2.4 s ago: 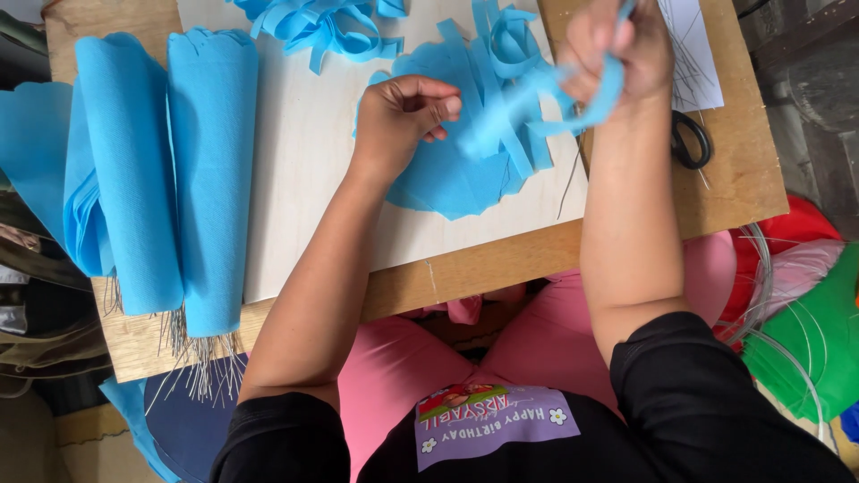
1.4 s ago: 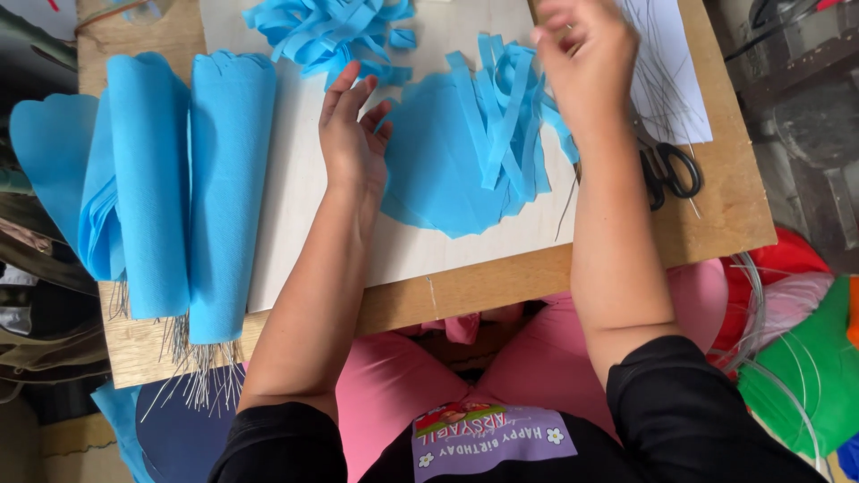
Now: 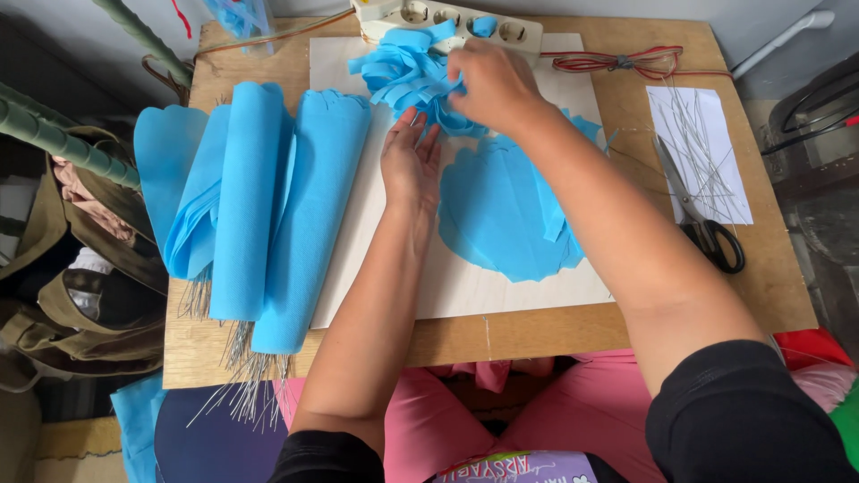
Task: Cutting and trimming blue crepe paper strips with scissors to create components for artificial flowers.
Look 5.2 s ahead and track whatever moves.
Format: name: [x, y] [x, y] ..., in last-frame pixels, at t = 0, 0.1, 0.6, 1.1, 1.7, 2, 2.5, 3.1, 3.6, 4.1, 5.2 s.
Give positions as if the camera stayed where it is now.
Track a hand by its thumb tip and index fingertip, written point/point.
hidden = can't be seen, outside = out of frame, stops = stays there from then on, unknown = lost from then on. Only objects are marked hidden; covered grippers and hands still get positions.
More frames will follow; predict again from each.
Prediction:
blue paper strip: hidden hidden [454, 72] [479, 120] [592, 224] [588, 281] [628, 282] [606, 263] [569, 272] [699, 265] [631, 206]
left hand: [415, 125]/[413, 109] [419, 125]/[418, 109] [423, 123]/[425, 104] [463, 107]/[460, 133] [522, 192]/[521, 182] [569, 244]/[593, 205] [576, 299]/[608, 266] [594, 291]/[594, 285] [587, 253]/[563, 260] [543, 211]/[503, 218] [580, 263]/[575, 263]
right hand: [456, 94]/[456, 78] [473, 75]/[456, 43] [459, 71]/[461, 70] [504, 130]/[506, 129] [669, 257]/[668, 252] [654, 311]/[654, 301] [681, 294]/[679, 280] [660, 280]/[640, 278] [555, 290]/[594, 263] [738, 274]/[752, 280] [668, 166]/[691, 161]

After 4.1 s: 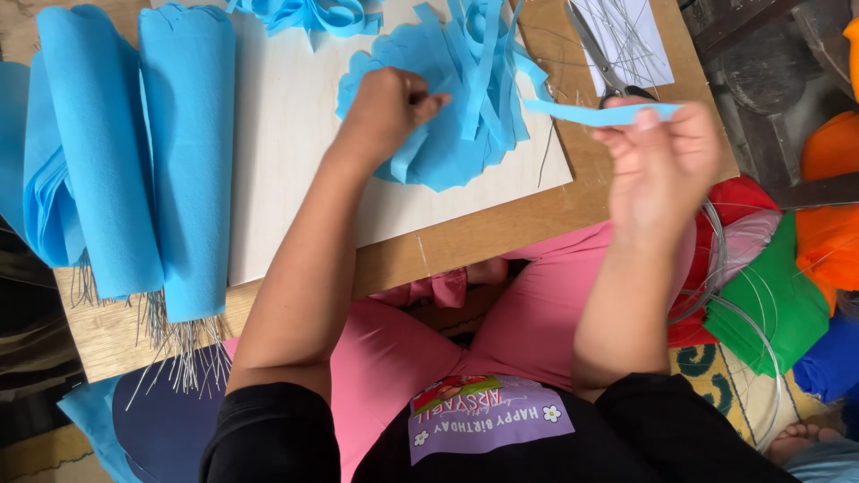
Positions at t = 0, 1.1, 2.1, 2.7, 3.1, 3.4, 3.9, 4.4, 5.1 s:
blue paper strip: [601, 115] [526, 65] [418, 66] [434, 56] [431, 65] [431, 61] [420, 59] stops
bent blue paper strip piece: [408, 153] hidden [390, 143] stops
short blue paper strip: hidden [487, 47] [496, 75] [458, 102] [447, 110] [445, 106] [439, 100] [434, 94] [438, 104]
left hand: [447, 99]/[402, 115] [483, 143]/[479, 145] [407, 34]/[415, 40] [421, 43]/[430, 47] [415, 27]/[418, 68] [428, 43]/[431, 50] [412, 32]/[421, 39] [402, 25]/[416, 28] [404, 25]/[416, 30]
right hand: [638, 115]/[653, 118] [560, 9]/outside [471, 48]/[501, 49] [417, 79]/[460, 83] [408, 71]/[450, 78] [413, 65]/[452, 77] [418, 72]/[447, 65] [419, 87]/[446, 82] [422, 98]/[433, 85]

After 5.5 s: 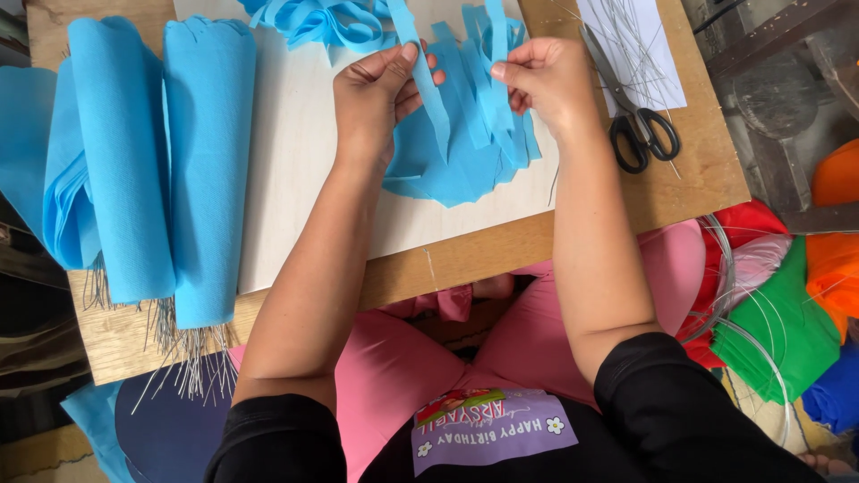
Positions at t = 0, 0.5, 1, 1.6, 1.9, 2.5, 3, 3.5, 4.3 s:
black-handled scissors: [627, 107] [627, 107] [668, 96] [669, 84] [681, 81] [733, 99] [814, 116] [629, 236] [577, 247]
blue paper strip: [424, 81] [427, 77] [436, 84] [438, 88] [443, 86] [562, 76] [588, 58] [558, 215] [544, 234]
short blue paper strip: [499, 74] [495, 107] stops
left hand: [414, 47]/[426, 46] [418, 46]/[428, 50] [433, 56]/[431, 51] [437, 61]/[432, 53] [439, 60]/[431, 56] [573, 40]/[583, 46] [581, 46]/[581, 59] [560, 211]/[549, 212] [552, 236]/[547, 243]
right hand: [490, 69]/[503, 69] [567, 87]/[571, 81] [624, 154]/[653, 123] [655, 138]/[653, 82] [653, 130]/[642, 107] [705, 139]/[632, 150] [673, 230]/[663, 169] [563, 342]/[550, 239] [560, 347]/[530, 259]

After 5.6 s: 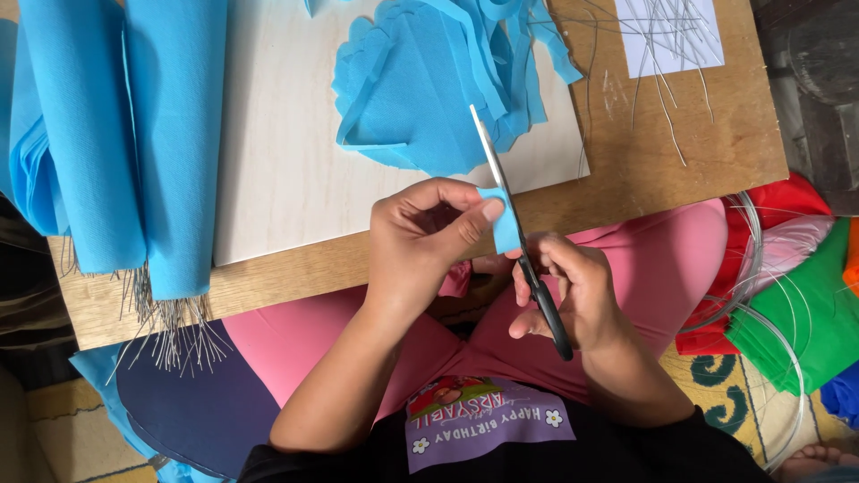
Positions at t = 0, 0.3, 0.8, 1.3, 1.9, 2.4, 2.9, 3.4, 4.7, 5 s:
black-handled scissors: [523, 252] [521, 253] [521, 250] [541, 252] [534, 257] [583, 171] [542, 156] [554, 211] [511, 239] [512, 239]
blue paper strip: [503, 221] [502, 229] [504, 233] [467, 244] [459, 250] [438, 181] [420, 146] [451, 181] [500, 196] [505, 198]
left hand: [495, 206]/[482, 203] [493, 210]/[488, 209] [498, 214]/[491, 209] [478, 218]/[483, 221] [479, 229]/[480, 229] [414, 144]/[437, 133] [366, 76]/[388, 65] [464, 167]/[459, 124] [500, 199]/[491, 205] [504, 201]/[501, 203]
right hand: [506, 342]/[514, 262] [537, 357]/[504, 266] [525, 350]/[514, 277] [528, 349]/[537, 251] [529, 355]/[536, 254] [513, 248]/[542, 194] [495, 217]/[498, 183] [533, 286]/[525, 212] [484, 312]/[488, 240] [486, 309]/[494, 248]

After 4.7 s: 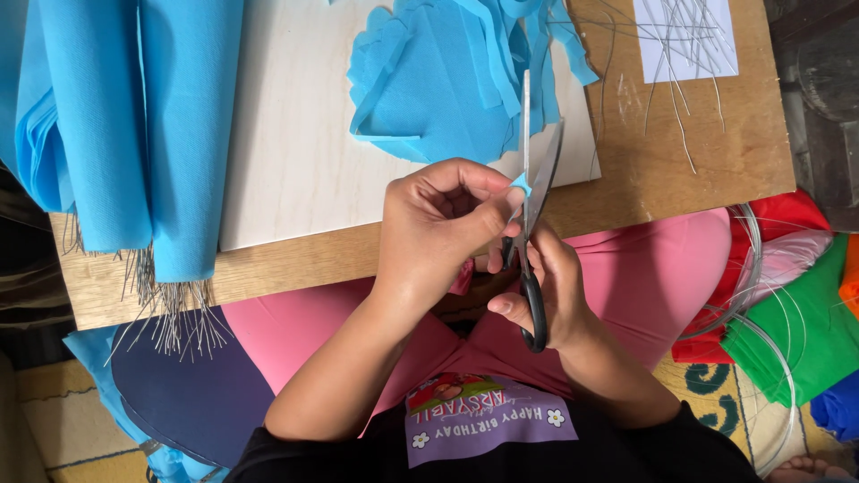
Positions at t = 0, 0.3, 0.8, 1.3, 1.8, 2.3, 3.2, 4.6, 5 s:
black-handled scissors: [525, 235] [526, 235] [529, 236] [528, 241] [532, 246] [534, 242] [545, 240] [545, 255] [550, 252]
blue paper strip: [519, 189] [523, 192] [521, 193] [510, 190] [504, 198] [510, 205] [450, 264] [466, 214] [464, 211]
left hand: [519, 193]/[510, 198] [523, 195]/[518, 197] [520, 193]/[516, 195] [498, 221]/[503, 208] [497, 212]/[496, 208] [496, 226]/[504, 221] [500, 220]/[492, 225] [492, 224]/[505, 229] [488, 222]/[504, 223]
right hand: [495, 306]/[500, 235] [497, 303]/[507, 243] [499, 295]/[508, 238] [496, 301]/[508, 256] [526, 336]/[512, 263] [527, 325]/[517, 257] [541, 322]/[542, 256] [547, 336]/[543, 268] [545, 324]/[560, 269]

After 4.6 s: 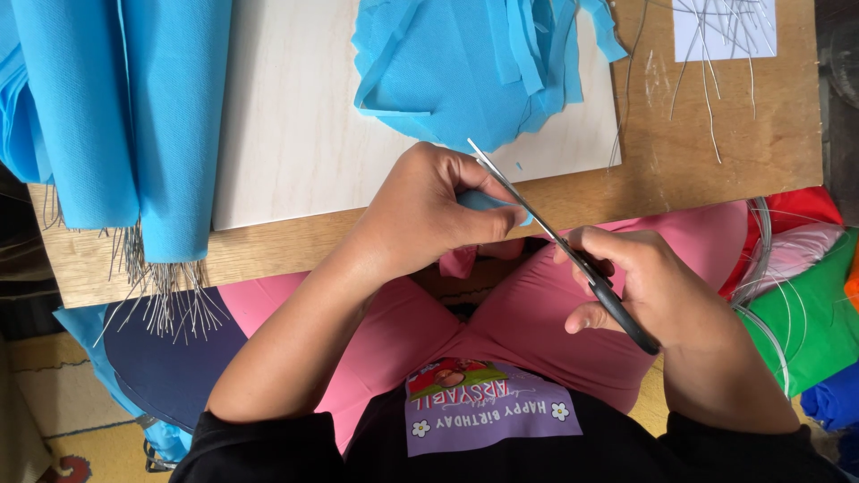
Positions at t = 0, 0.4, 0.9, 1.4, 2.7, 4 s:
black-handled scissors: [564, 247] [570, 244] [568, 245] [570, 244] [551, 232] [552, 238]
left hand: [514, 215]/[528, 221] [509, 212]/[527, 214] [516, 211]/[523, 218] [511, 210]/[520, 213] [540, 197]/[532, 210] [533, 208]/[521, 216]
right hand: [562, 333]/[561, 260] [561, 320]/[579, 263] [570, 340]/[566, 267] [562, 331]/[596, 268] [562, 332]/[527, 253] [584, 343]/[535, 256]

